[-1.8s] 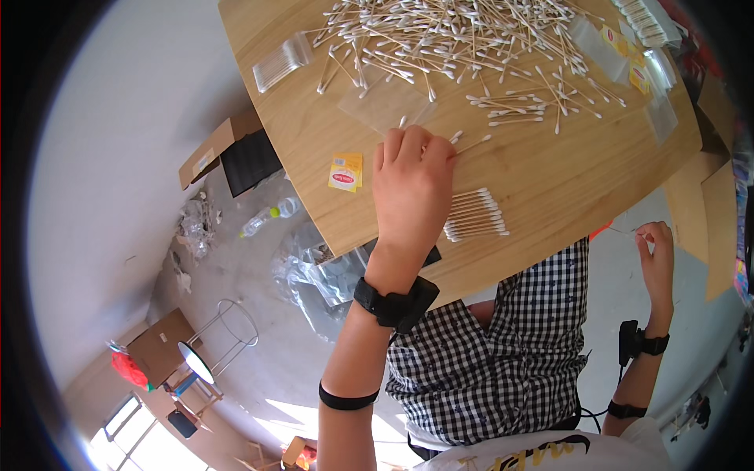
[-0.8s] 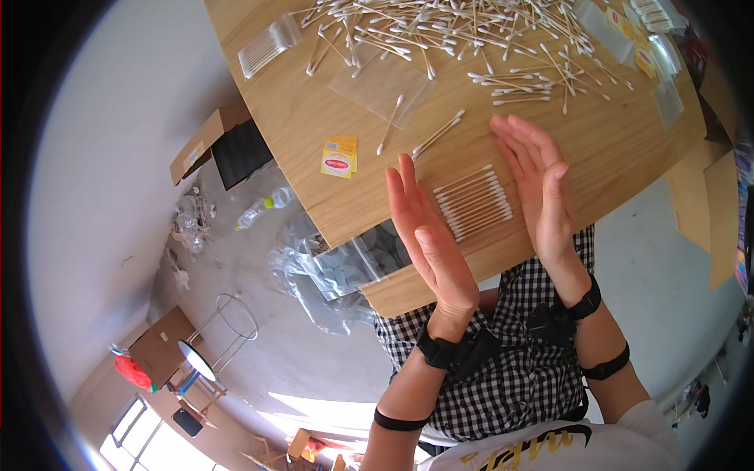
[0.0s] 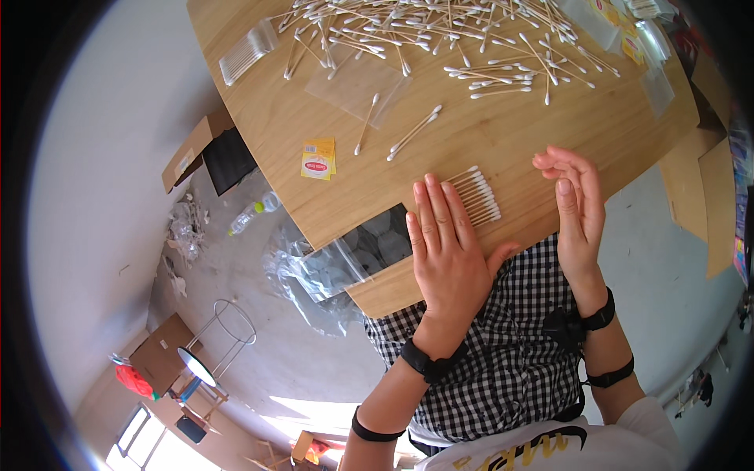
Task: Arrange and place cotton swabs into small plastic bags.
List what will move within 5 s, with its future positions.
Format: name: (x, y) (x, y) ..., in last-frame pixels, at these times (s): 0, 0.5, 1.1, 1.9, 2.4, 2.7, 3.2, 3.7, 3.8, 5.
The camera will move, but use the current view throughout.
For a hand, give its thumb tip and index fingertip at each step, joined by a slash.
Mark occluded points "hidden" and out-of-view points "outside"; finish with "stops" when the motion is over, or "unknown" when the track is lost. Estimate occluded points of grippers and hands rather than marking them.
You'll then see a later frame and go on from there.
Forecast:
single cotton swab: hidden hidden (483, 197) (498, 188) (496, 192) (625, 203) hidden hidden hidden hidden
right hand: (559, 179)/(548, 150) (527, 182)/(526, 167) (505, 187)/(515, 187) (527, 186)/(528, 179) (529, 186)/(530, 179) (642, 209)/(642, 206) (512, 206)/(509, 202) (503, 202)/(513, 202) (510, 204)/(516, 203) (540, 220)/(522, 218)

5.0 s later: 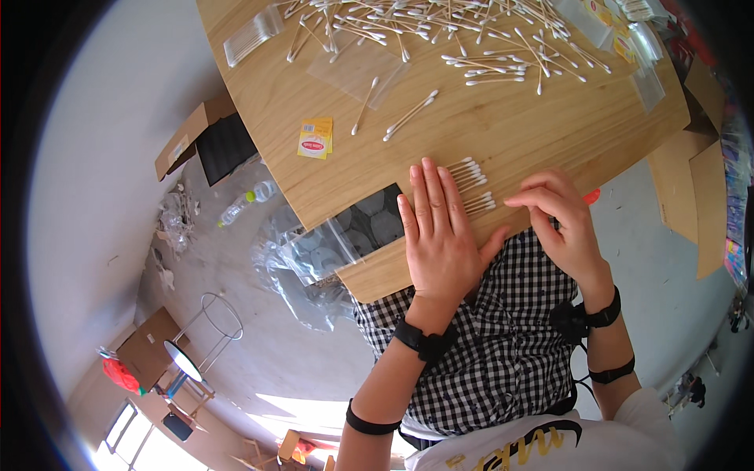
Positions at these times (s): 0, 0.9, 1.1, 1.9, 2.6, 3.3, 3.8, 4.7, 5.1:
row of cotton swabs: hidden hidden hidden (473, 194) (481, 193) (474, 194) (469, 194) (453, 195) (443, 204)
pair of cotton swabs: (411, 114) (411, 114) (411, 114) (411, 114) (410, 116) (437, 149) hidden hidden hidden
right hand: (531, 209)/(513, 206) (514, 182)/(498, 177) (512, 181)/(497, 177) (508, 175)/(494, 172) (474, 109)/(454, 100) (486, 146)/(476, 142) (528, 136)/(510, 107) (518, 181)/(489, 131) (445, 153)/(442, 105)

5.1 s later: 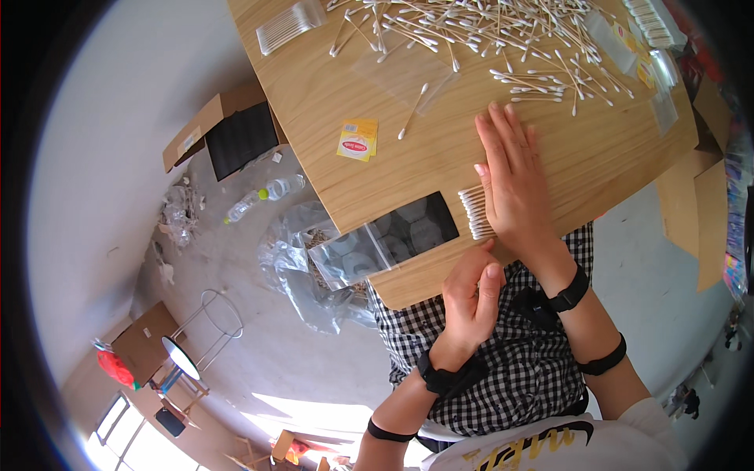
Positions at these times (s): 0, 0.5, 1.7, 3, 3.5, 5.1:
row of cotton swabs: (476, 212) (480, 202) (441, 202) (418, 224) (388, 234) (396, 232)
small clear plastic bag: (346, 258) (346, 258) (346, 258) (322, 261) hidden (365, 245)
yellow label card: (356, 142) (356, 142) (356, 142) (356, 142) (356, 142) (345, 173)
left hand: (485, 260)/(499, 281) (456, 254)/(468, 243) unknown
right hand: (479, 163)/(482, 116) (484, 157)/(476, 112) (446, 162)/(418, 120) (422, 183)/(385, 147) (387, 194)/(353, 158) (395, 159)/(377, 135)

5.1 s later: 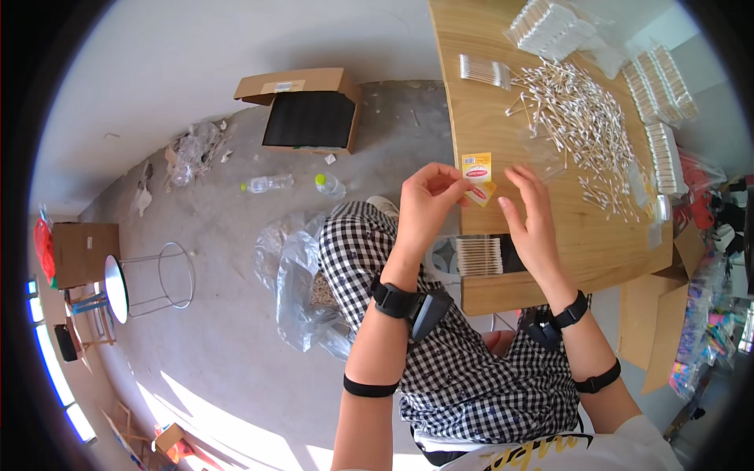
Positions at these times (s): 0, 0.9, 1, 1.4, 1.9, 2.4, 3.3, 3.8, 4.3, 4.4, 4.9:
small clear plastic bag: (454, 256) (451, 259) (451, 259) (452, 259) (451, 260) (452, 259) (451, 260) (453, 257) (475, 266) stops
yellow label card: (479, 192) (503, 251) (503, 251) (489, 255) (481, 255) (482, 255) (481, 254) (483, 251) (477, 266) stops
single cotton swab: (538, 177) (538, 177) (538, 177) (538, 177) (538, 177) (538, 177) (538, 177) (538, 177) (528, 186) (522, 184) hidden
left hand: (466, 180)/(464, 182) (472, 264)/(455, 246) (472, 265)/(455, 246) (471, 265)/(455, 246) (471, 264)/(455, 246) (470, 264)/(454, 245) (469, 265)/(451, 243) (469, 265)/(453, 245) (458, 211)/(447, 204) (485, 216)/(478, 210) (524, 193)/(535, 167)
right hand: (505, 202)/(502, 180) (502, 247)/(507, 243) (501, 246)/(507, 241) (490, 246)/(500, 245) (491, 248)/(497, 242) (502, 263)/(500, 259) (514, 260)/(504, 254) (524, 248)/(507, 216) (540, 187)/(533, 171) (529, 185)/(527, 174) (586, 205)/(591, 194)

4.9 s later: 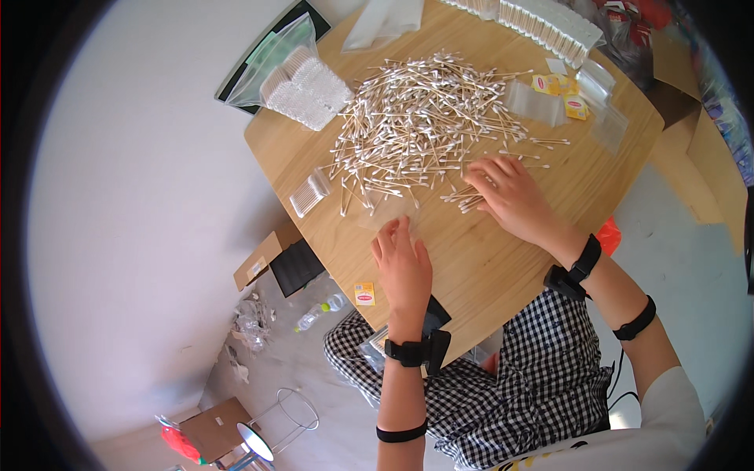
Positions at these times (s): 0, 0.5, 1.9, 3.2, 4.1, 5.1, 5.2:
loose bunch of cotton swabs: (469, 195) (466, 245) (490, 261) (487, 287) (486, 299) stops
left hand: (416, 244)/(404, 219) (461, 258)/(451, 232) (477, 278)/(474, 261) (482, 295)/(459, 272) (513, 308)/(459, 280) (527, 317)/(461, 286) (528, 318)/(461, 290)
right hand: (480, 198)/(475, 184) (480, 245)/(472, 232) (516, 257)/(504, 243) (504, 272)/(495, 269) (488, 280)/(488, 278) (519, 259)/(517, 252) (520, 257)/(517, 252)

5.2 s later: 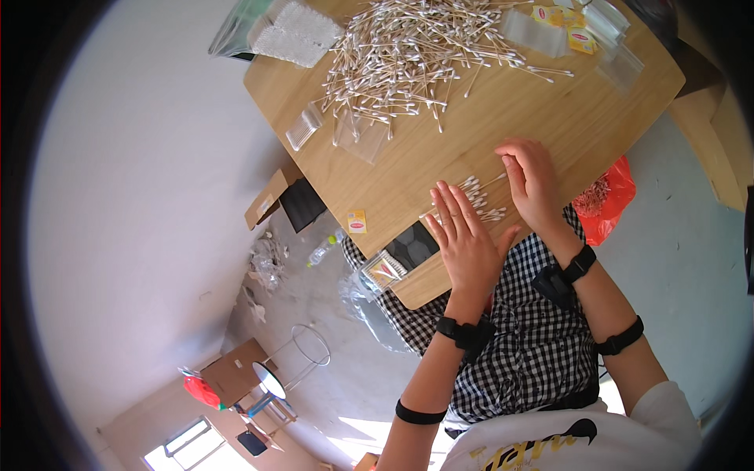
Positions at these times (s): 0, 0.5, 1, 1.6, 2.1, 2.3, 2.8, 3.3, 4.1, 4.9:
loose bunch of cotton swabs: (476, 201) (473, 192) (465, 195) (465, 193) (465, 193) (461, 197) (455, 202) (458, 202) (463, 200) (458, 203)
single cotton swab: hidden (493, 218) (493, 218) (489, 218) (505, 211) (509, 212) (491, 230) (521, 237) hidden hidden
left hand: (519, 226)/(451, 190) (523, 220)/(455, 180) (511, 228)/(438, 184) (500, 220)/(440, 182) (504, 226)/(435, 181) (499, 241)/(429, 187) (496, 257)/(435, 212) (493, 263)/(459, 220) (518, 245)/(470, 200) (503, 246)/(462, 206)
right hand: (505, 158)/(502, 152) (508, 159)/(505, 155) (501, 177)/(491, 166) (490, 206)/(492, 202) (515, 207)/(515, 205) (523, 206)/(522, 204) (495, 218)/(498, 217) (527, 226)/(530, 223) (506, 184)/(497, 162) (480, 189)/(479, 187)

